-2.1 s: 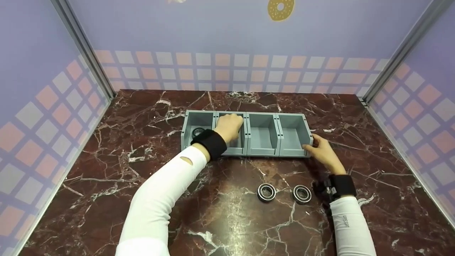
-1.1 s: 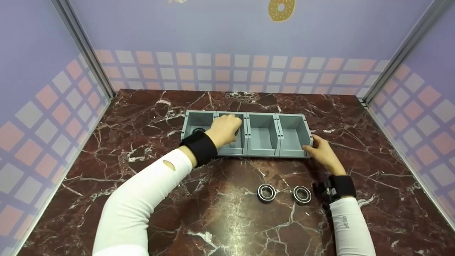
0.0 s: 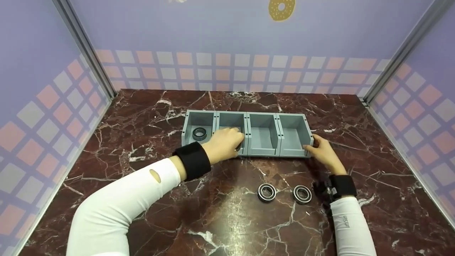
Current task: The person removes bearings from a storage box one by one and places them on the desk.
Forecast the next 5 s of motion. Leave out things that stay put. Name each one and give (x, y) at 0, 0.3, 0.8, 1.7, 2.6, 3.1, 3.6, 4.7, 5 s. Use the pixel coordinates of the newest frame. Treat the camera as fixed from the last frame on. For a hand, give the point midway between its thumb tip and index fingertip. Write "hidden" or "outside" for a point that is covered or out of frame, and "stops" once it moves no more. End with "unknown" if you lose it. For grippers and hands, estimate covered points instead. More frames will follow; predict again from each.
steel ball bearing with purple tint: (239, 146) (239, 150) (236, 160) (234, 176) (235, 188) (234, 191) stops
left hand: (233, 146) (233, 150) (233, 160) (232, 176) (231, 188) (231, 191) stops

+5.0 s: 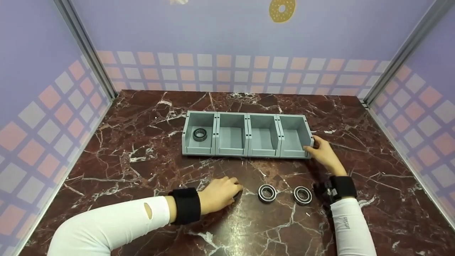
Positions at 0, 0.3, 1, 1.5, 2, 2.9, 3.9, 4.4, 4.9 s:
left hand: (234, 192) (234, 192) (234, 192) (234, 186) (232, 175) (220, 156) (210, 139) (210, 133) (209, 129)

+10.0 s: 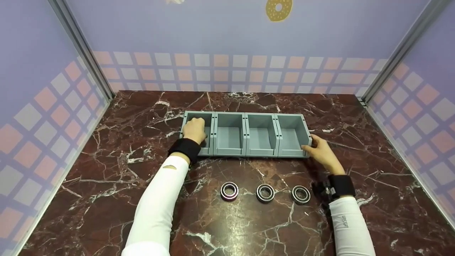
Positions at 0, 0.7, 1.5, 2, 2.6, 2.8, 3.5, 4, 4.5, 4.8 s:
black ball bearing: hidden hidden (201, 120) (200, 119) (198, 121) (198, 122) (199, 128) (198, 136) (197, 144) (195, 151)
left hand: (202, 128) (203, 127) (202, 122) (200, 122) (198, 122) (198, 123) (199, 127) (199, 134) (197, 142) (196, 150)

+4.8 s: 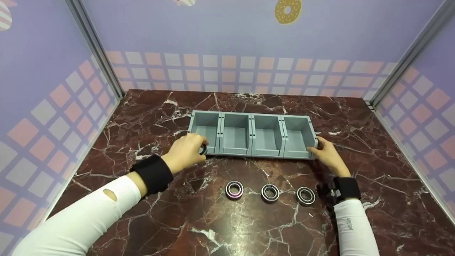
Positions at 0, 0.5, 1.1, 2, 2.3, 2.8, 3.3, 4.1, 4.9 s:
black ball bearing: (202, 149) (203, 161) (203, 174) (203, 188) (203, 189) stops
left hand: (203, 148) (204, 160) (204, 173) (202, 186) (201, 188) stops

